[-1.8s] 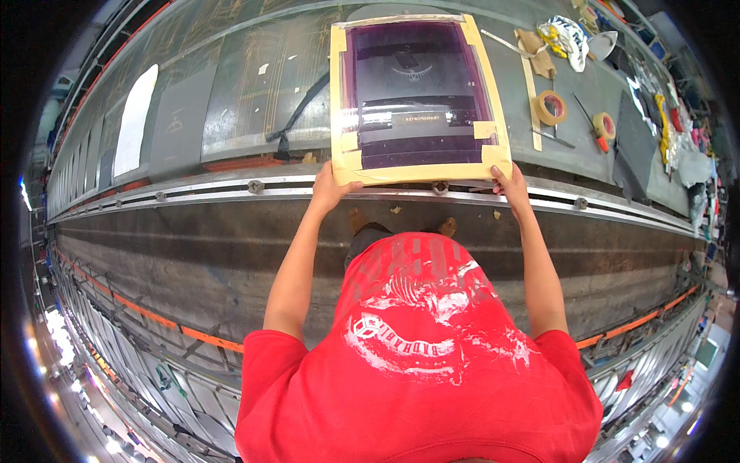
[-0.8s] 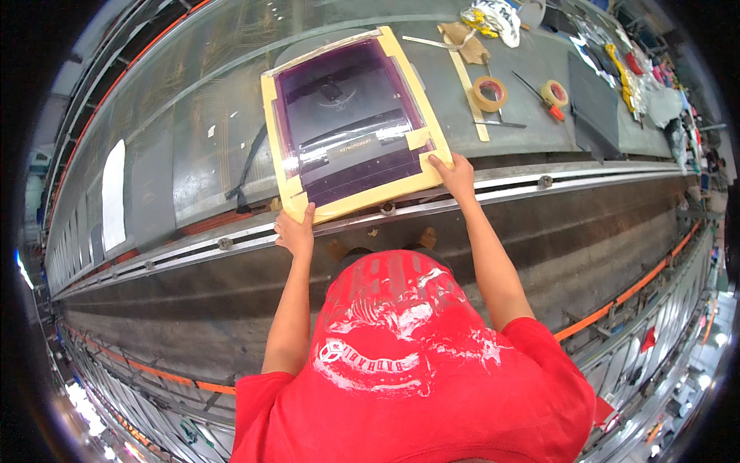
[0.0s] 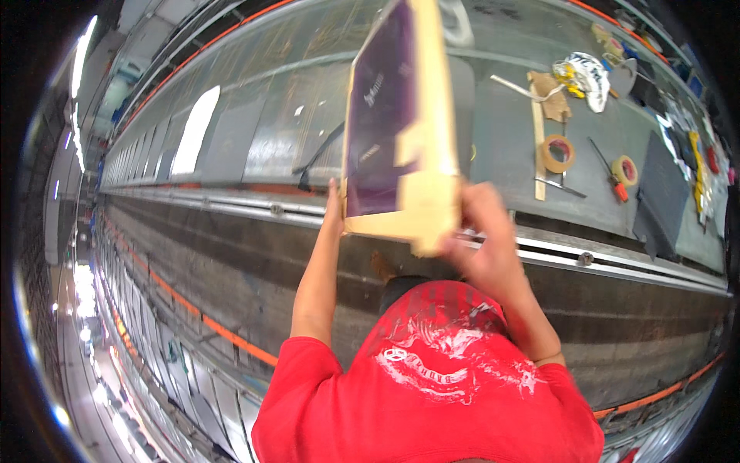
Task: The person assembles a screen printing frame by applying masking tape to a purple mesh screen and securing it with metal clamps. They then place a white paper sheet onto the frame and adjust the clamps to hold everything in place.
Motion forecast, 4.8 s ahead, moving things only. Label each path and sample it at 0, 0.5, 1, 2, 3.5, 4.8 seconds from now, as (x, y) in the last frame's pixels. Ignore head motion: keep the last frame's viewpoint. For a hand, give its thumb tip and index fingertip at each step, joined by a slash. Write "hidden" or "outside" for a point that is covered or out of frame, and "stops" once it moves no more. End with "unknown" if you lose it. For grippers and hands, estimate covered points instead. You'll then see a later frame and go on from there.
purple mesh screen printing frame: (391, 122) (193, 223) (175, 264) (154, 285) (119, 222) (143, 172)
left hand: (331, 179)/(352, 183) (274, 212)/(307, 218) (230, 269)/(252, 257) (190, 340)/(192, 327) (100, 243)/(97, 246) (131, 200)/(137, 205)
right hand: (443, 249)/(450, 210) (311, 301)/(297, 291) (221, 232)/(228, 224) (176, 263)/(179, 259) (137, 207)/(141, 203) (140, 171)/(145, 157)

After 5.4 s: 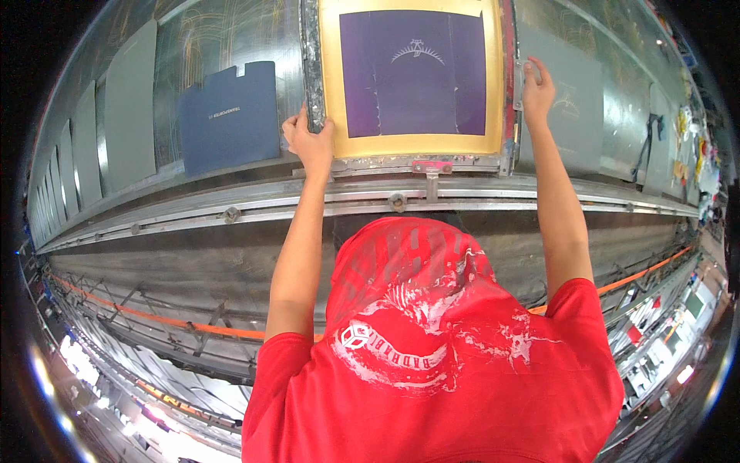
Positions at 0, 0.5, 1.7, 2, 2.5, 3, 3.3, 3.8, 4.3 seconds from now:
purple mesh screen printing frame: (412, 58) (393, 72) (393, 70) (393, 70) (393, 70) (392, 76) (391, 76) (392, 89) (398, 102)
left hand: (325, 121)/(301, 104) (309, 136)/(284, 119) (396, 90)/(378, 58) (395, 90)/(378, 57) (396, 101)/(373, 66) (409, 116)/(397, 79) (410, 116)/(398, 79) (407, 110)/(395, 77) (360, 114)/(348, 94)
right hand: (524, 66)/(526, 61) (502, 78)/(504, 71) (410, 93)/(421, 61) (409, 93)/(422, 61) (479, 77)/(493, 56) (504, 89)/(505, 87) (501, 90)/(500, 92) (498, 87)/(500, 91) (508, 103)/(514, 100)

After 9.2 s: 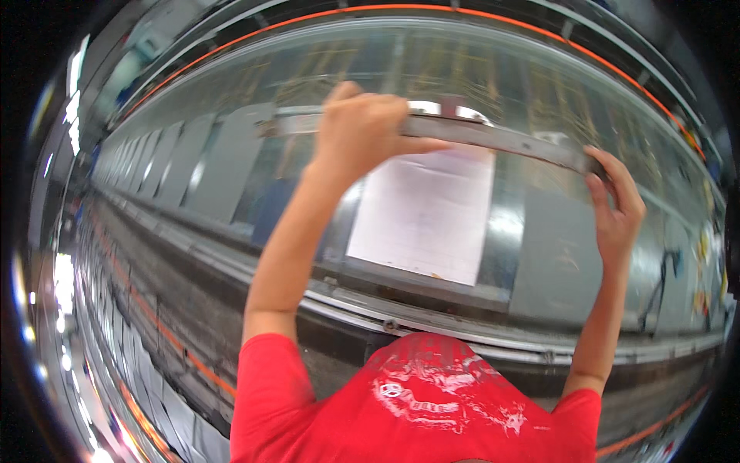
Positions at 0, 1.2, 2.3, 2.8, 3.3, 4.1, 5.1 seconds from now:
purple mesh screen printing frame: (445, 131) (422, 143) hidden outside (644, 450) hidden hidden
left hand: (439, 149)/(389, 129) (392, 133)/(378, 108) unknown
right hand: (588, 175)/(594, 149) (373, 279)/(392, 282) outside outside outside unknown

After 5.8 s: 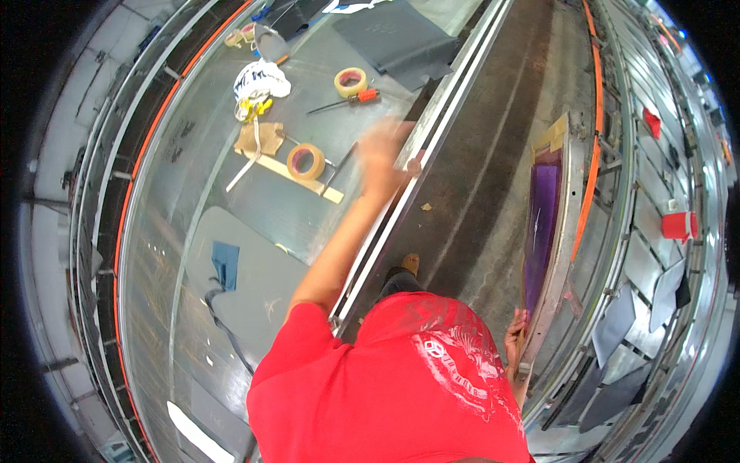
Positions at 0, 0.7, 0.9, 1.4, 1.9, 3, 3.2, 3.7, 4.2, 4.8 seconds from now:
purple mesh screen printing frame: (553, 237) (543, 234) (547, 245) (554, 222) (575, 155) (571, 170) (568, 169) (559, 165) (566, 175) (546, 174)
metal T-handle wrench: (334, 167) (334, 167) (334, 167) (334, 164) (448, 212) (458, 186) (481, 234) (458, 197) (472, 213) (467, 148)
tan masking tape roll: (305, 161) (341, 110) stops
left hand: (424, 166)/(407, 137) (347, 122)/(341, 113) (322, 136)/(323, 123) (312, 171)/(314, 165) (398, 240)/(421, 213) (417, 254)/(440, 231) (429, 256)/(450, 234) (414, 235)/(428, 208) (424, 242)/(442, 217) (420, 227)/(440, 200)
right hand: (531, 328)/(522, 317) (521, 311)/(512, 306) (516, 318)/(507, 309) (525, 293)/(514, 285) (555, 249)/(546, 245) (555, 266)/(543, 260) (553, 263)/(542, 255) (539, 248)/(528, 238) (537, 254)/(527, 244) (534, 262)/(525, 258)

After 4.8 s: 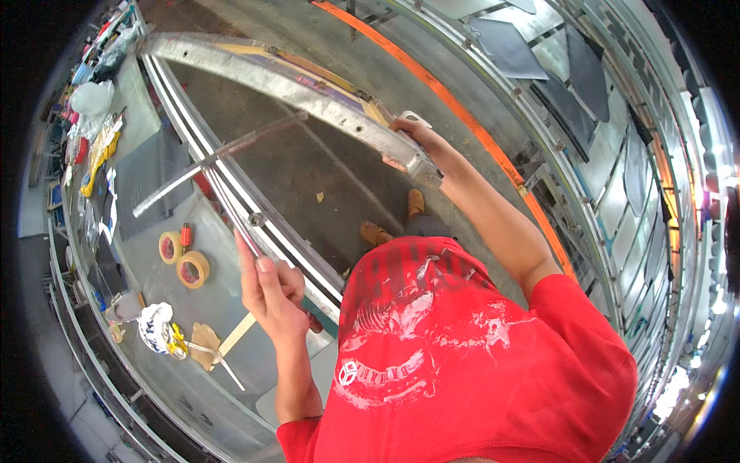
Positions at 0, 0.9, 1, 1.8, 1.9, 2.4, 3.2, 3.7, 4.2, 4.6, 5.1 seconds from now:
purple mesh screen printing frame: (295, 87) (297, 94) (300, 94) (349, 134) (350, 134) (351, 121) (346, 123) (344, 124) (345, 124) (350, 120) (332, 100)
metal T-handle wrench: (222, 191) (253, 206) (257, 213) (398, 248) (419, 262) (429, 262) (390, 211) (378, 202) (365, 190) (336, 229) (198, 200)
left hand: (288, 263)/(269, 232) (281, 276)/(258, 244) (282, 278)/(258, 246) (352, 286)/(369, 266) (357, 286)/(384, 274) (352, 271)/(380, 250) (349, 256)/(374, 235) (341, 251)/(364, 225) (328, 244)/(344, 213) (326, 252)/(318, 238) (237, 217)/(262, 228)
right hand: (386, 127)/(379, 136) (383, 138)/(376, 145) (380, 140)/(375, 145) (402, 159)/(390, 167) (404, 160)/(392, 167) (403, 145)/(389, 151) (397, 146)/(383, 151) (394, 146)/(381, 150) (398, 148)/(383, 151) (406, 148)/(393, 152) (431, 148)/(413, 153)

